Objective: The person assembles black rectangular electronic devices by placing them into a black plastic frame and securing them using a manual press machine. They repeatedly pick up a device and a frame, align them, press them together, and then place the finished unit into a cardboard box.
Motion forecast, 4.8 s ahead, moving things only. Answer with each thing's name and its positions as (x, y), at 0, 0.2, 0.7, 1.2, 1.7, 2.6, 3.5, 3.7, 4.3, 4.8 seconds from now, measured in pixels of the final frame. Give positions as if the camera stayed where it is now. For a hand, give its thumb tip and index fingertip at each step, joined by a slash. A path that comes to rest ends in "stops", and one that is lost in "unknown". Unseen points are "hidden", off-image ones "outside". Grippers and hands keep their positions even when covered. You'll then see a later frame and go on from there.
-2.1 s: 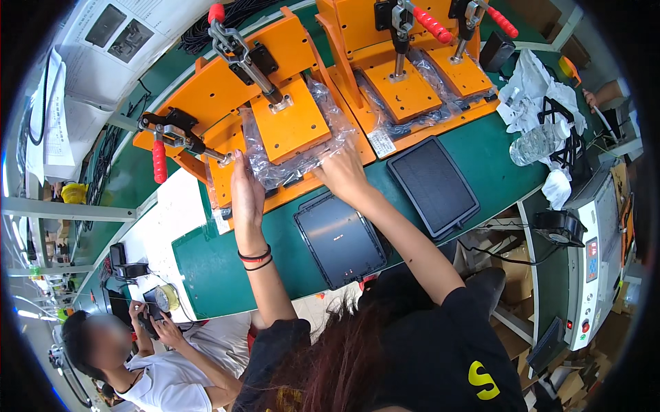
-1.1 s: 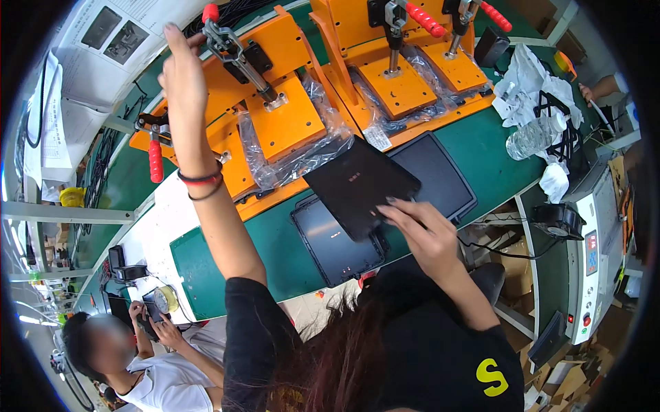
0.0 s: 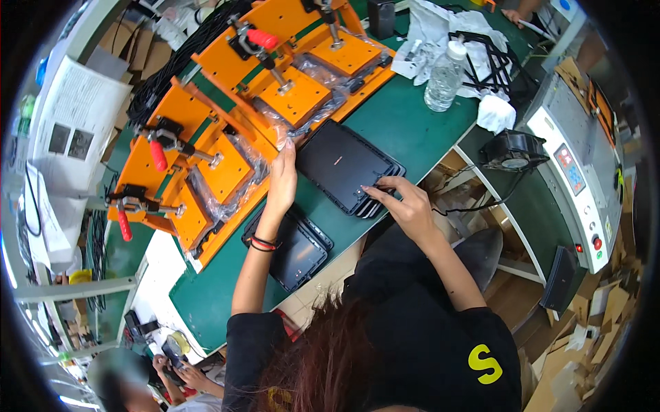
black framed solar panel unit: (345, 165) (345, 168) (336, 161) (336, 161) (336, 161) (336, 161) (336, 161) (336, 161) (330, 167) (314, 131)
black plastic frame: hidden hidden hidden hidden hidden (554, 359) (489, 235) (479, 235) (464, 237) (462, 236)
left hand: (288, 143)/(301, 139) (294, 146)/(304, 141) (382, 157)/(378, 134) (548, 225)/(550, 220) (543, 211)/(545, 208) (547, 301)/(552, 295) (467, 221)/(475, 198) (388, 227)/(343, 193) (352, 128)/(280, 120) (326, 113)/(241, 101)
right hand: (386, 198)/(371, 187) (389, 201)/(374, 187) (491, 231)/(509, 212) outside (478, 385)/(481, 388) (566, 385)/(566, 375) (472, 291)/(478, 280) (474, 288)/(479, 277) (463, 291)/(469, 284) (460, 287)/(465, 280)

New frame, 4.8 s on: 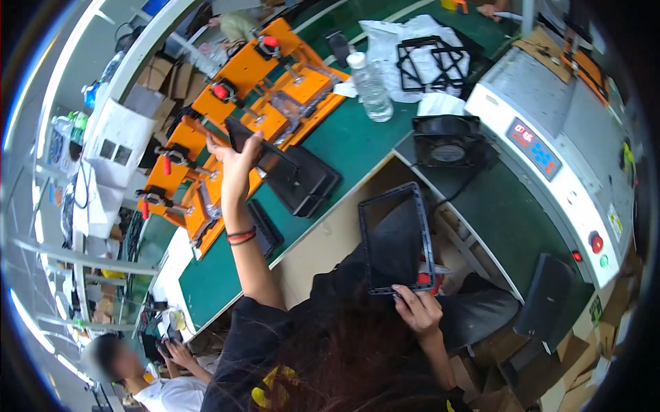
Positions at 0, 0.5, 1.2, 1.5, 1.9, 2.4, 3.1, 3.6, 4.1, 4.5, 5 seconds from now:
black framed solar panel unit: (260, 150) (232, 206) (239, 199) (267, 170) (287, 179) (295, 180) (291, 175) stops
black plastic frame: (396, 239) (398, 230) (399, 234) (404, 236) (409, 239) (408, 244) (441, 241) (460, 278) (528, 296) (561, 321) (566, 317)
black plastic frame: (588, 68) (588, 68) (588, 68) (588, 68) (588, 68) (588, 68) (588, 68) (588, 68) (588, 68) (588, 68) (572, 84)
left hand: (253, 136)/(211, 133) (194, 156)/(211, 126) (205, 142)/(230, 119) (267, 152)/(223, 133) (294, 150)/(243, 150) (301, 151)/(251, 147) (380, 181)/(409, 163) (421, 206)/(452, 203) (450, 196)/(464, 205) (564, 133)/(552, 102) (586, 98)/(547, 47)
right hand: (398, 295)/(396, 286) (417, 279)/(417, 266) (418, 281)/(416, 268) (416, 281)/(417, 270) (411, 284)/(413, 273) (407, 287)/(409, 275) (409, 305)/(416, 296) (419, 329)/(433, 322) (483, 343)/(493, 340) (512, 358)/(521, 355) (515, 353)/(526, 349)

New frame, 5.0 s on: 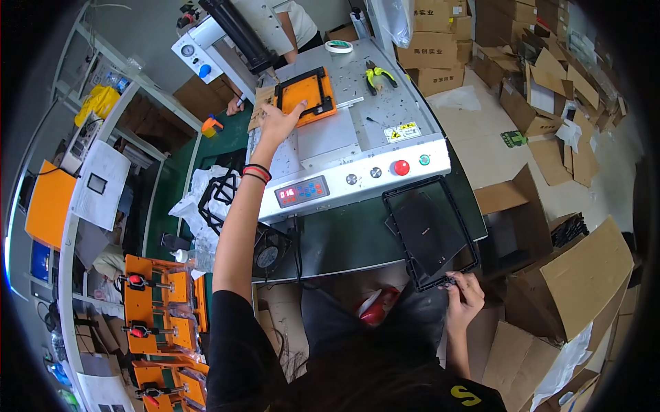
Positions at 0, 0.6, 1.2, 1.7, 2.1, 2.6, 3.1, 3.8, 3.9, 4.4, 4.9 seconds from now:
black plastic frame: (430, 233) (435, 213) (308, 114) (303, 104) stops
black plastic frame: (304, 96) (295, 80) (263, 282) (282, 280) (342, 271) (365, 308) (322, 311) (340, 270) (348, 272) stops
thin black rectangular panel: (428, 233) (428, 233) (428, 233) (428, 233) (428, 233) (428, 233) (429, 230) (368, 269) (357, 270) (346, 274) (344, 275)
left hand: (307, 101)/(265, 104) (315, 85)/(259, 85) (264, 327)/(245, 268) (269, 326)/(268, 258) (338, 313)/(316, 256) (303, 318)/(390, 322) (293, 323)/(367, 298) (315, 301)/(362, 255) (316, 302)/(361, 258) (302, 309)/(357, 250) (304, 308)/(358, 252)
right hand: (449, 282)/(450, 272) (448, 266)/(449, 254) (305, 141)/(308, 132) (431, 175)/(434, 150) (427, 197)/(434, 159) (406, 287)/(333, 253) (430, 271)/(444, 246) (384, 320)/(393, 278) (365, 324)/(370, 288) (352, 327)/(355, 293) (349, 325)/(354, 293)

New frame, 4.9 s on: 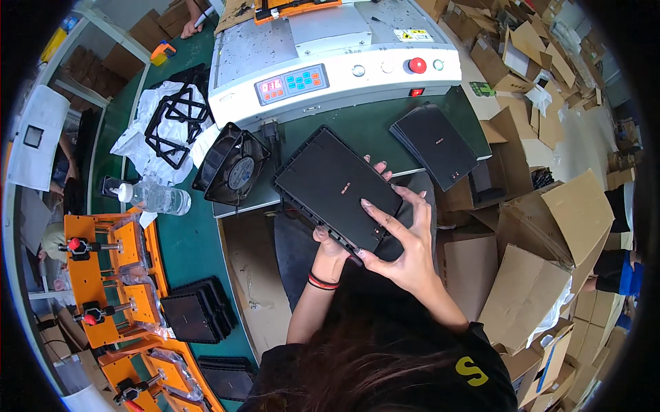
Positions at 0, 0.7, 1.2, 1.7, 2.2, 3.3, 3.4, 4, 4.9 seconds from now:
black plastic frame: (338, 193) (337, 203) (240, 281) (202, 359) (182, 317) (190, 316) stops
thin black rectangular panel: (341, 192) (343, 199) (234, 287) (197, 370) (180, 323) (190, 316) stops
right hand: (362, 254)/(369, 208) (364, 255)/(348, 214) (296, 286)/(250, 270) (227, 367)/(212, 359) (200, 338)/(190, 331) outside/(217, 411) (216, 411)/(216, 411) (220, 410)/(208, 403) outside

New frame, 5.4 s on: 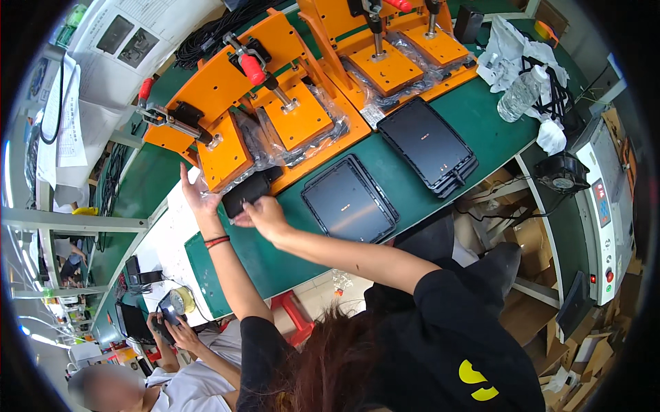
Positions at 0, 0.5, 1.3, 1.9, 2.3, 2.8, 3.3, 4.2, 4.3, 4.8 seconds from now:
black framed solar panel unit: (245, 192) (269, 231) (360, 192) (454, 210) (459, 221) (348, 244) (335, 199) (345, 208) stops
red-handled toggle clamp lever: (145, 89) (145, 89) (178, 125) (175, 143) stops
left hand: (182, 166)/(205, 154) (191, 159)/(203, 147) (195, 125)/(195, 113) (391, 163)/(417, 143) (362, 179)/(414, 138) (217, 239)/(271, 164) (268, 139)/(288, 133) (268, 176)/(313, 164) (281, 174)/(319, 163) (279, 177)/(301, 163)
right hand: (245, 202)/(246, 209) (282, 269)/(280, 271) (385, 254)/(374, 253) (464, 270)/(472, 252) (482, 261)/(492, 250) (408, 259)/(419, 239) (357, 249)/(364, 237) (381, 250)/(374, 237) (382, 252)/(374, 238) (382, 258)/(371, 243)

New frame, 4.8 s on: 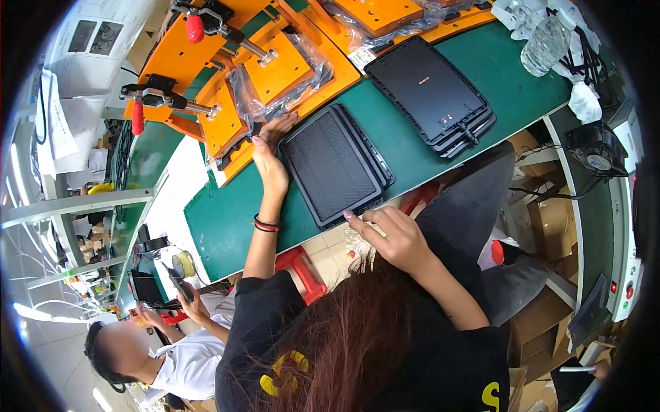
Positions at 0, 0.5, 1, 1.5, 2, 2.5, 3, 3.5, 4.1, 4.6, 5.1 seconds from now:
left hand: (255, 134)/(284, 118) (317, 162)/(293, 150) (510, 230)/(513, 219) (494, 191)/(492, 187) (316, 134)/(300, 124) (332, 141)/(312, 120) (315, 136)/(293, 124) (320, 105)/(298, 84) (513, 220)/(522, 201) (581, 230)/(563, 245) (612, 183)/(602, 200)
right hand: (372, 227)/(357, 209) (470, 215)/(490, 186) (503, 246)/(519, 233) (509, 243)/(519, 232) (507, 236)/(512, 225) (504, 238)/(515, 230) (504, 238)/(509, 228) (504, 240)/(509, 227) (522, 230)/(533, 215) (542, 393)/(550, 392) outside

